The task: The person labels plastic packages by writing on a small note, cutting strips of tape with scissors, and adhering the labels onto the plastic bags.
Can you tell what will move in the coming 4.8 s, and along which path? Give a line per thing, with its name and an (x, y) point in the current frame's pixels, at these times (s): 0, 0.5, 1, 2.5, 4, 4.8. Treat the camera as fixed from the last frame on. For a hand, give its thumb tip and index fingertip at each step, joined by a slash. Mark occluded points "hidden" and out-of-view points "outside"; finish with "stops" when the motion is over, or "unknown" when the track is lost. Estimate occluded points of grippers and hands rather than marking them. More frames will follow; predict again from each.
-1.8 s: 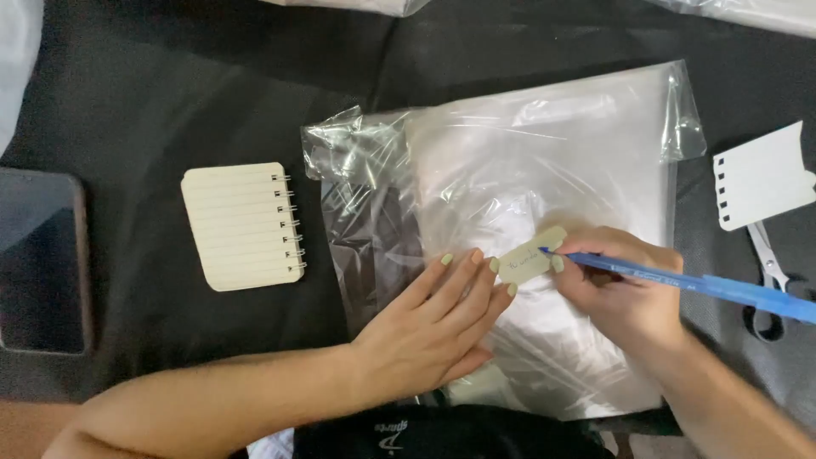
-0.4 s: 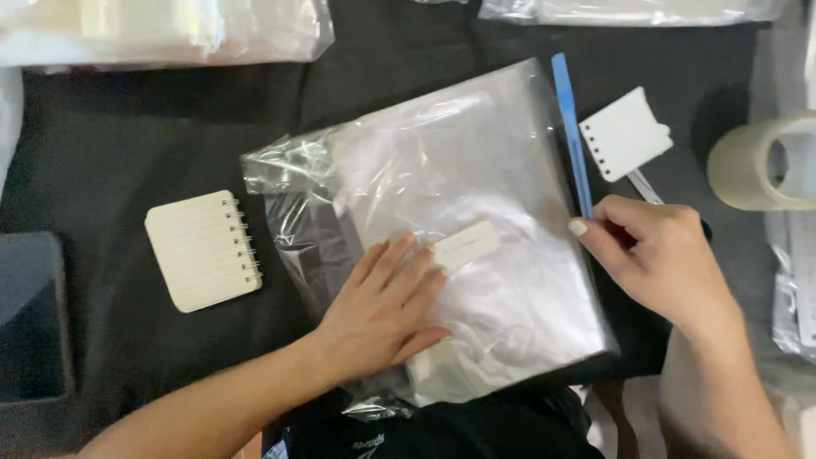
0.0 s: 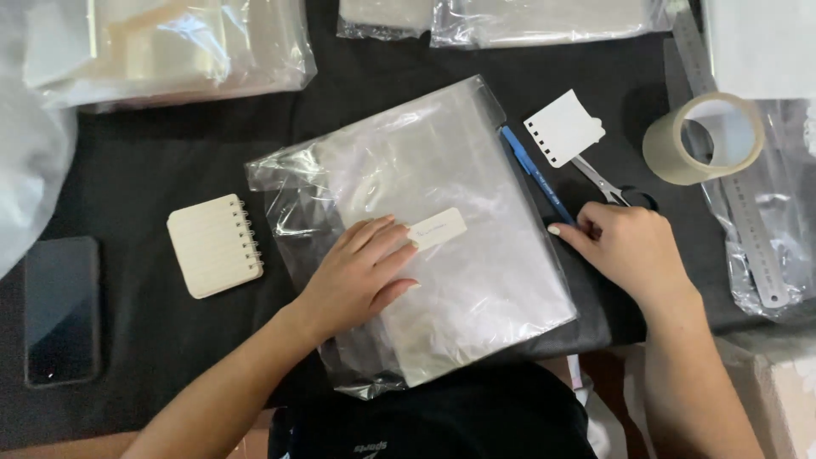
blue ballpoint pen: (539, 179) (537, 152) (553, 160) stops
pack of clear plastic bags: hidden hidden hidden hidden (265, 8) outside
left hand: (416, 283)/(411, 251) (367, 286)/(358, 233) (353, 269)/(353, 214) (67, 5)/outside outside outside
right hand: (560, 230)/(593, 239) (565, 199)/(605, 220) (573, 168)/(607, 186) (371, 6)/outside outside outside

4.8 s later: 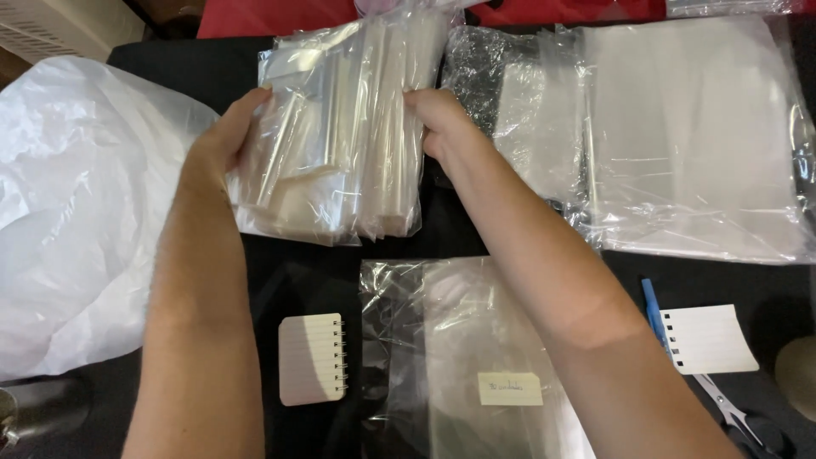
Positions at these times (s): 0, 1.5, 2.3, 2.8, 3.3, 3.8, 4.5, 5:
pack of clear plastic bags: (395, 134) (446, 136) (554, 155) (545, 168) (701, 115) (695, 132) (710, 214) (545, 413)
left hand: (268, 87)/(280, 124) (253, 92)/(232, 105) (490, 145)/(464, 123) (476, 136)/(468, 145) (611, 87)/(588, 62) (606, 131)/(598, 111) (602, 184)/(621, 148) (457, 401)/(445, 365)
right hand: (402, 90)/(406, 95) (467, 98)/(496, 82) (650, 128)/(651, 126) (587, 149)/(650, 126) (768, 65)/outside (757, 131)/outside (785, 171)/(798, 158) (599, 391)/(599, 357)

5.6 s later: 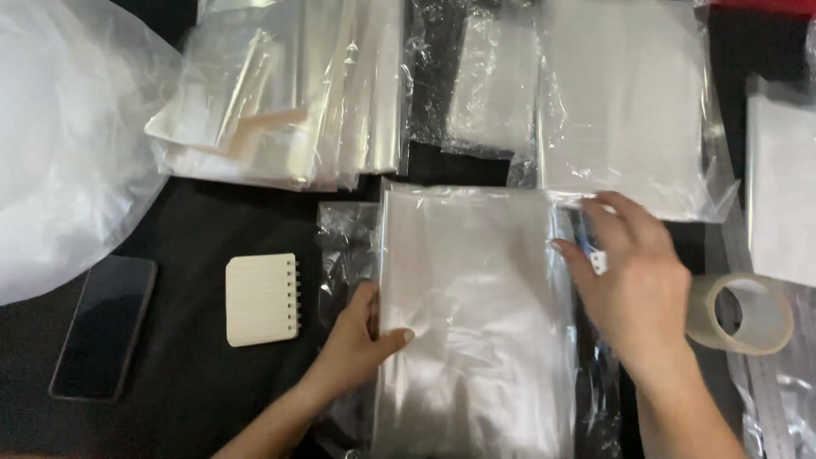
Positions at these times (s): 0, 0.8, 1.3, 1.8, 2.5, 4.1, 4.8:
pack of clear plastic bags: (482, 325) (478, 321) (490, 338) (558, 322) (568, 303) (645, 108) (628, 107)
left hand: (408, 333)/(390, 310) (402, 331)/(395, 305) (439, 349)/(431, 282) (576, 303)/(594, 202) (523, 279)/(506, 247) unknown
right hand: (565, 241)/(585, 204) (535, 225)/(553, 188) (536, 331)/(550, 293) (619, 329)/(603, 296) (597, 314)/(606, 302) (620, 205)/(624, 139) (620, 230)/(623, 144)

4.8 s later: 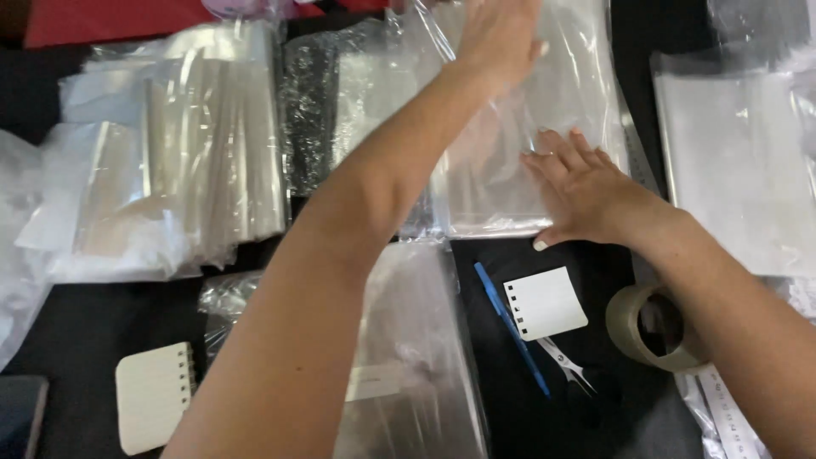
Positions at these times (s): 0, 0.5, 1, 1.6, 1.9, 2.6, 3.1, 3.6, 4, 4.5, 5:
pack of clear plastic bags: hidden (272, 138) (264, 149) (275, 133) (273, 129) (293, 90) (382, 62) (530, 104) (524, 120) (530, 118) (519, 152)
left hand: (537, 52)/(532, 18) (108, 87)/(58, 77) (93, 112)/(86, 143) (66, 110)/(66, 140) (55, 113)/(55, 144) (78, 126)/(76, 150) (176, 82)/(254, 72) (434, 119)/(429, 69) (442, 115)/(442, 89) (463, 104)/(424, 68) (338, 303)/(341, 246)
right hand: (536, 250)/(522, 157) (291, 164)/(298, 144) (277, 190)/(298, 197) (257, 149)/(284, 147) (255, 134)/(284, 134) (274, 38)/(300, 48) outside (622, 86)/(626, 86) (606, 126)/(628, 125) (545, 251)/(524, 180) (539, 300)/(528, 246)

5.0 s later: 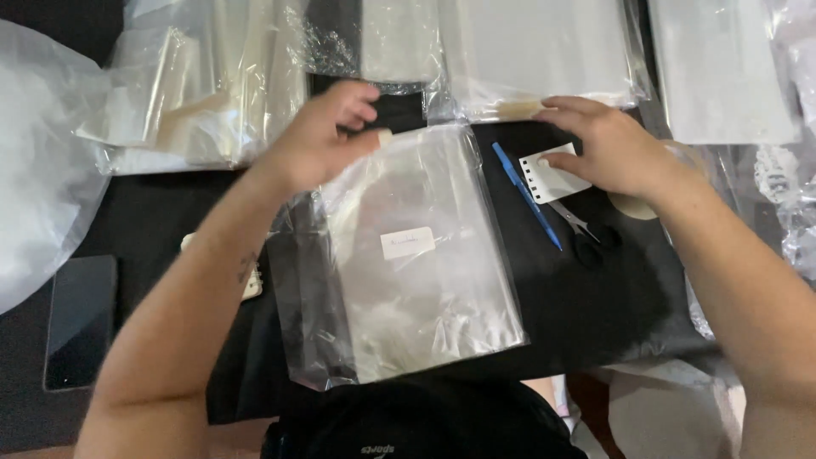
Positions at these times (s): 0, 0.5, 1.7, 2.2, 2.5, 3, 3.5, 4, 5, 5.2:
blue ballpoint pen: (528, 196) (528, 196) (567, 316) outside outside (633, 349) (418, 255) (421, 253) (425, 311) (439, 314)
small spiral notebook: (250, 280) (250, 280) (250, 280) (250, 280) (250, 280) (250, 280) (227, 262) (303, 251) (363, 230) (368, 234)
left hand: (383, 145)/(381, 101) (472, 259)/(490, 192) (374, 221)/(355, 155) (408, 237)/(379, 207) unknown
right hand: (549, 158)/(539, 112) (677, 269)/(684, 233) (548, 267)/(529, 249) outside outside (621, 311)/(628, 303) (376, 244)/(367, 234) (326, 246)/(312, 234) (376, 299)/(374, 274) (393, 294)/(402, 288)

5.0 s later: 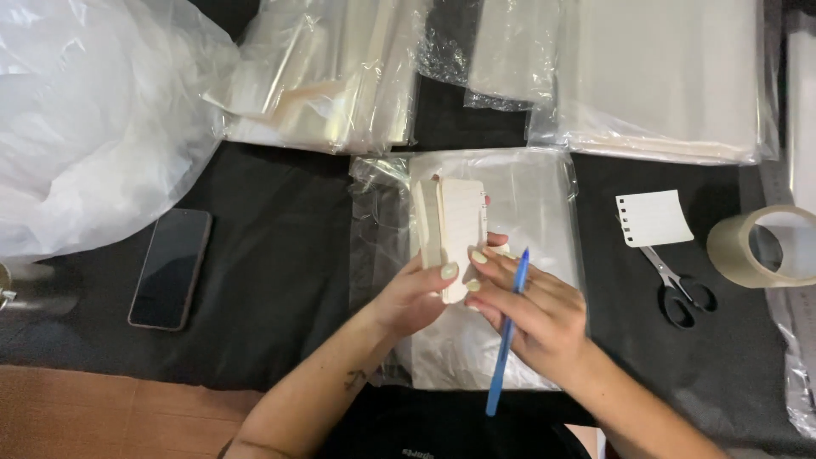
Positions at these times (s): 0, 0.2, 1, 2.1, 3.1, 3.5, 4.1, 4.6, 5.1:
blue ballpoint pen: (509, 331) (522, 336) (599, 323) (625, 300) (573, 309) (549, 313) (550, 311) stops
small spiral notebook: (455, 237) (457, 241) (485, 242) (302, 236) stops
left hand: (456, 273)/(489, 224) (460, 286)/(455, 180) (433, 289)/(464, 215) (287, 249)/(245, 211) (454, 318)/(467, 270) (449, 331)/(468, 275) stops
right hand: (467, 309)/(469, 284) (483, 308)/(494, 304) (536, 262)/(579, 280) (541, 267)/(537, 269) (494, 275)/(496, 272) (486, 274)/(492, 278) (484, 274)/(492, 280) (487, 271)/(491, 278) (489, 268)/(498, 278)

